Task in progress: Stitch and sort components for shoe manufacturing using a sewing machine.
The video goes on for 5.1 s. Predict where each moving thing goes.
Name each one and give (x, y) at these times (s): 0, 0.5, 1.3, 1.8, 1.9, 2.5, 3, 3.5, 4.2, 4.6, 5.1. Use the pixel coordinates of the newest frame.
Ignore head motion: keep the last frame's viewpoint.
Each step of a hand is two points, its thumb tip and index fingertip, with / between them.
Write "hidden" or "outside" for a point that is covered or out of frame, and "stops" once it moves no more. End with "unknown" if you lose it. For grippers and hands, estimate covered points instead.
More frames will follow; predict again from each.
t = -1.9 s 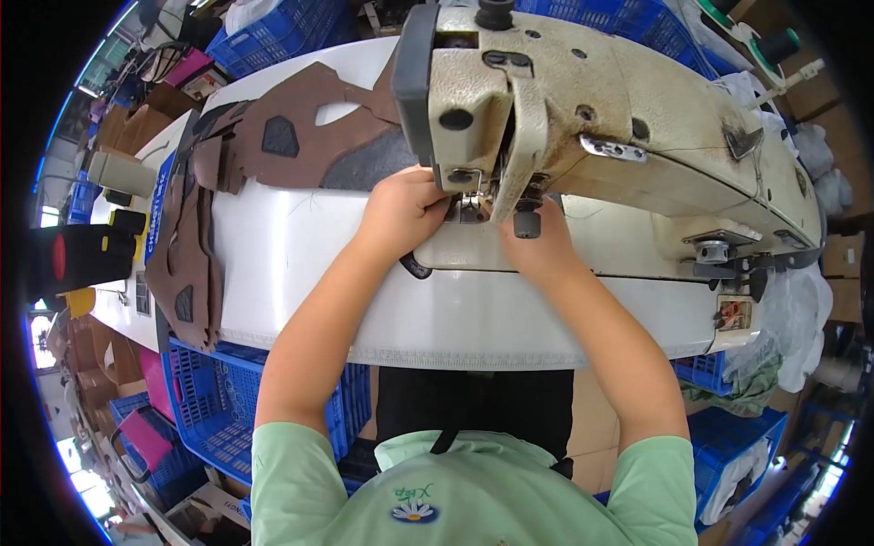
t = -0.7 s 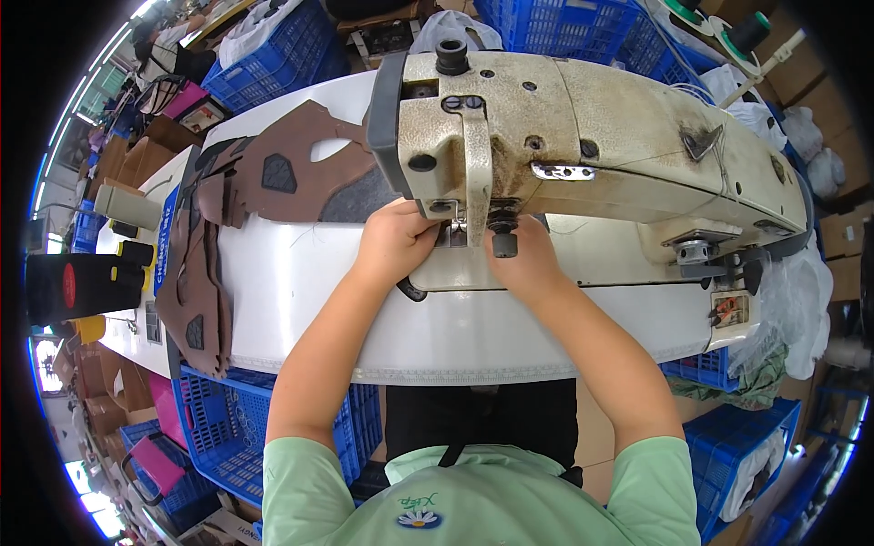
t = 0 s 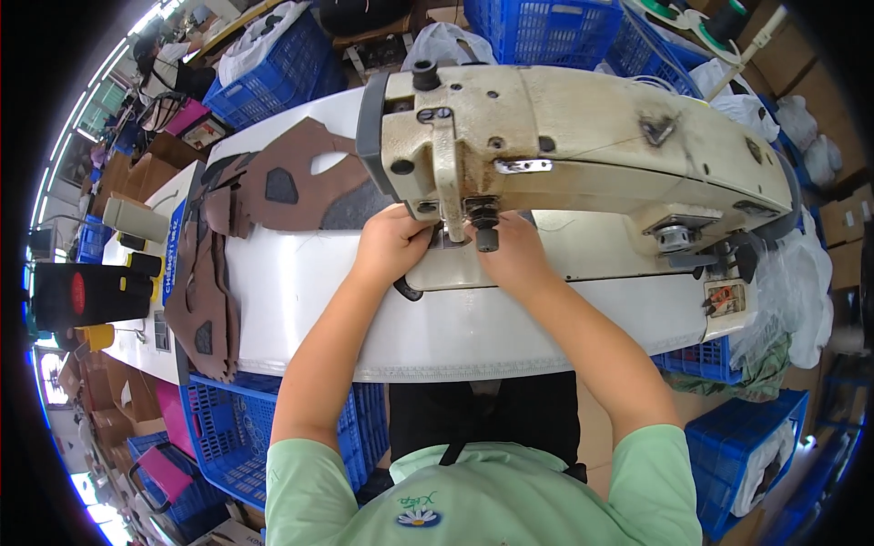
brown and black shoe upper: (335, 184) (329, 184) (324, 188) (312, 192) (307, 186) (318, 211) (332, 191) (338, 193) (318, 180) (317, 181) (309, 177)
orange thread snips: (721, 299) (721, 299) (721, 299) (716, 300) (717, 305) (688, 313) (396, 295) (444, 278) (404, 231) (404, 230) (439, 342)
left hand: (427, 230)/(440, 217) (423, 227)/(433, 214) (420, 227)/(428, 215) (403, 219)/(417, 195) (398, 213)/(413, 195) (410, 217)/(408, 205) (416, 206)/(412, 173) (415, 201)/(413, 166) (380, 187)/(375, 147) (380, 189)/(377, 149) (380, 176)/(385, 155)
right hand: (480, 238)/(484, 245) (800, 239)/(811, 233) (774, 219)/(775, 216) (722, 293)/(724, 278) (717, 302)/(718, 291) (704, 293)/(691, 288) (383, 278)/(447, 215) (437, 261)/(451, 233) (417, 204)/(406, 214) (417, 199)/(406, 208) (456, 318)/(432, 329)

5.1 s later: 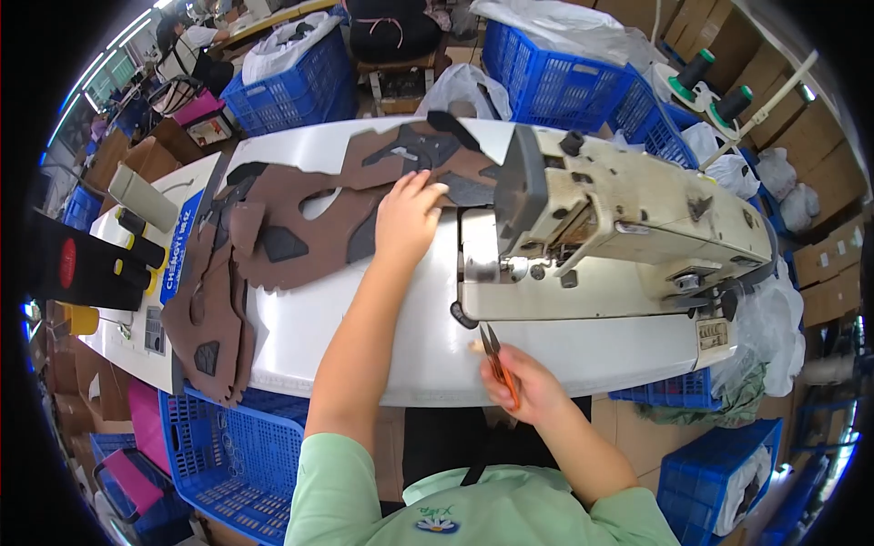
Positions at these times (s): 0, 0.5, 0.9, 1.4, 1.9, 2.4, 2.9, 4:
brown and black shoe upper: (362, 194) (310, 88) (245, 332) (287, 417) (346, 436) (356, 438) (400, 465) (432, 465)
orange thread snips: (500, 366) (557, 415) (534, 460) (514, 487) (540, 394) (483, 392) (574, 493) (579, 486)
left hand: (434, 207)/(441, 187) (276, 49)/(292, 41) (107, 213)/(128, 161) (229, 397)/(207, 361) (283, 432)/(273, 409) (298, 442)/(289, 425) (338, 511)/(344, 518) (362, 526)/(381, 523)
right hand: (508, 346)/(483, 356) (574, 402)/(539, 396) (551, 458)/(506, 443) (525, 497)/(485, 475) (526, 406)/(560, 362) (478, 396)/(509, 401) (626, 489)/(622, 509) (611, 495)/(577, 501)

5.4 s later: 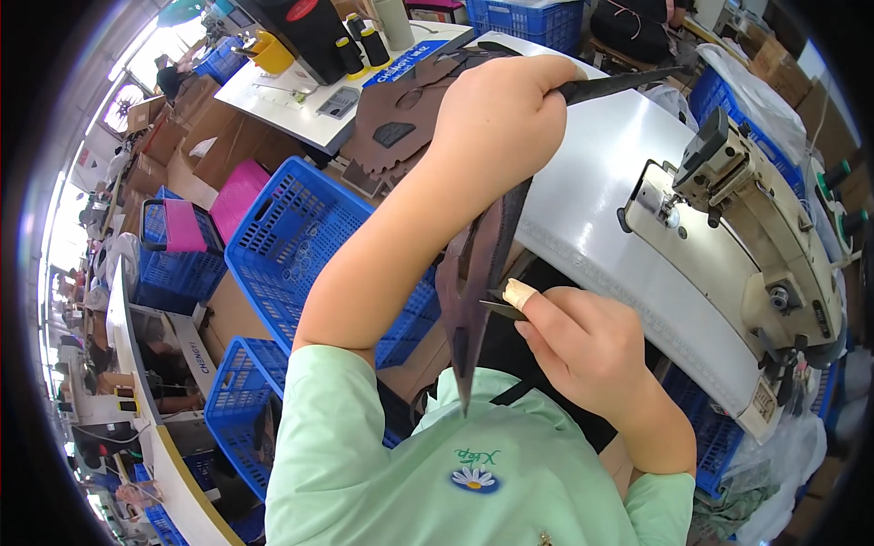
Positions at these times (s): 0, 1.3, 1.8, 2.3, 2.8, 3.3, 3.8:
brown and black shoe upper: (489, 232) (509, 247) (204, 408) (256, 448) (277, 463) hidden hidden
orange thread snips: (508, 308) (533, 314) (507, 346) (503, 329) (503, 327) (580, 304) (756, 387)
left hand: (541, 96)/(572, 80) (551, 103)/(554, 101) (150, 374)/(149, 361) (216, 438)/(217, 434) (214, 441)/(216, 439) (282, 251)/(281, 231) (608, 246)/(632, 234)
right hand: (540, 322)/(521, 291) (576, 347)/(548, 313) (523, 353)/(528, 338) (522, 343)/(519, 321) (511, 340)/(505, 315) (585, 327)/(582, 296) (748, 390)/(754, 378)

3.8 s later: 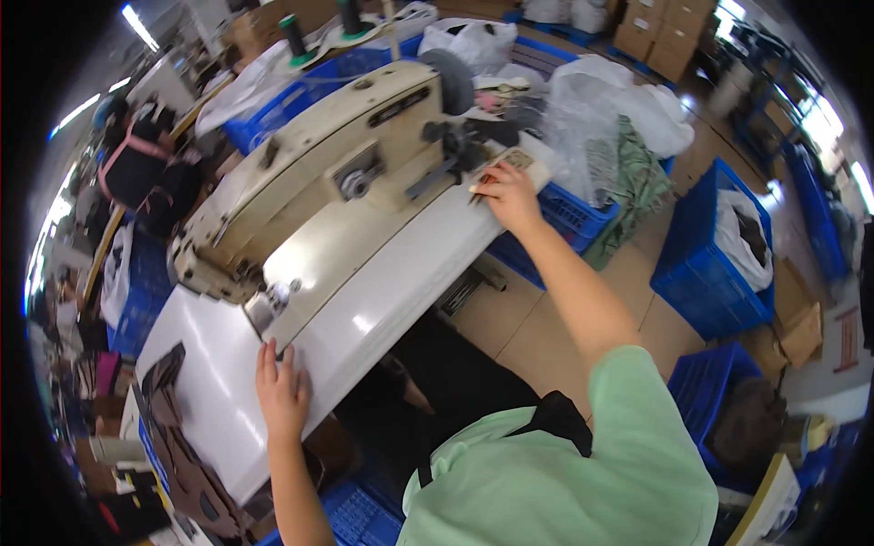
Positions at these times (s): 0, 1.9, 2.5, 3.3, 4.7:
green woven sack: (628, 184) (627, 164) (681, 120) (678, 110) (661, 101)
left hand: (297, 375)/(288, 349) (551, 229)/(542, 237) (644, 163)/(631, 159) (614, 136)/(611, 135) (593, 116)/(588, 109)
right hand: (485, 196)/(472, 189) (637, 225)/(651, 227) (642, 196)/(640, 196) (644, 164)/(634, 169) (658, 192)/(653, 190)

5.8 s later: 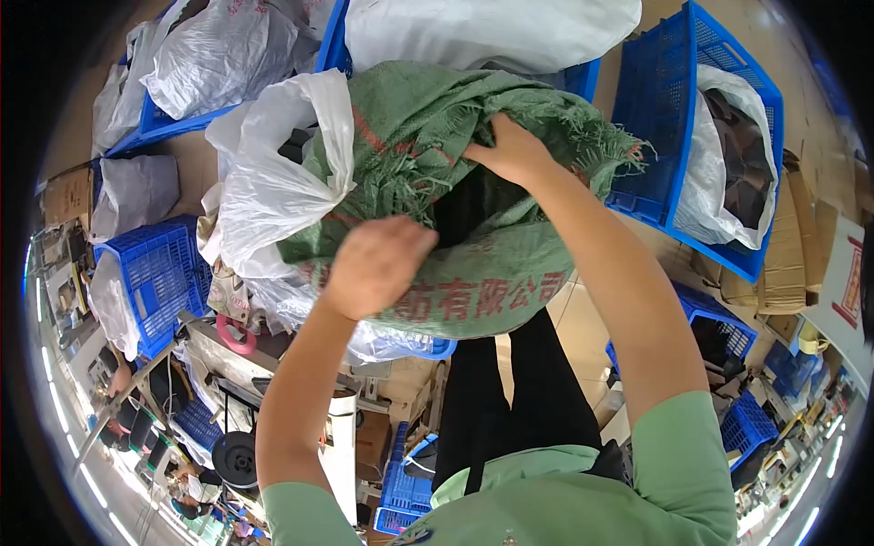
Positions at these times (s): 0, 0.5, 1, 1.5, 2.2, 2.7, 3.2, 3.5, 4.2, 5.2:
green woven sack: (464, 198) (458, 189) (456, 204) (452, 207) (453, 199) (452, 200) (442, 207) (438, 215) (430, 218) (432, 210)
left hand: (410, 261)/(427, 227) (396, 231)/(398, 177) (382, 230)/(367, 218) (370, 248)/(379, 221) (413, 255)/(417, 225) (384, 249)/(370, 249) (377, 268)/(363, 266) (367, 278)/(351, 274) (368, 269)/(355, 265) (378, 264)/(368, 259)
right hand: (467, 144)/(491, 125) (437, 233)/(439, 211) (436, 320)/(441, 312) (456, 308)/(473, 309) (444, 223)/(479, 201) (457, 223)/(479, 191) (429, 230)/(422, 208) (425, 237)/(420, 215) (419, 213)/(413, 203) (412, 211)/(398, 184)

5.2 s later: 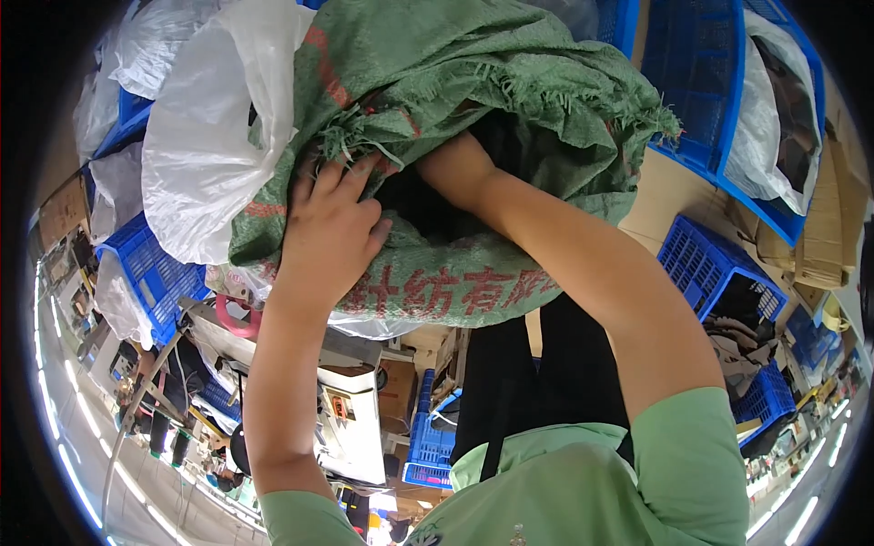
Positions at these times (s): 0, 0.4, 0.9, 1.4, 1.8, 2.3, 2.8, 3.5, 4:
green woven sack: (444, 150) (446, 139) (461, 132) (464, 106) stops
stack of black fabric pieces: hidden (436, 198) (499, 194) (534, 202) (544, 213) (539, 217) (547, 219) (547, 224) (557, 224)
left hand: (380, 225)/(366, 220) (372, 219)/(360, 215) (387, 213)/(383, 196) (482, 252)/(458, 190) (509, 270)/(469, 195) (467, 267)/(444, 218) (502, 263)/(475, 241) (512, 270)/(478, 247) (525, 256)/(490, 250)
right hand: (419, 153)/(399, 122) (487, 214)/(463, 167) (566, 234)/(553, 173) (562, 261)/(601, 205) (567, 267)/(610, 212) (559, 274)/(603, 218) (553, 280)/(605, 223) (543, 290)/(601, 232) (542, 297)/(601, 238)

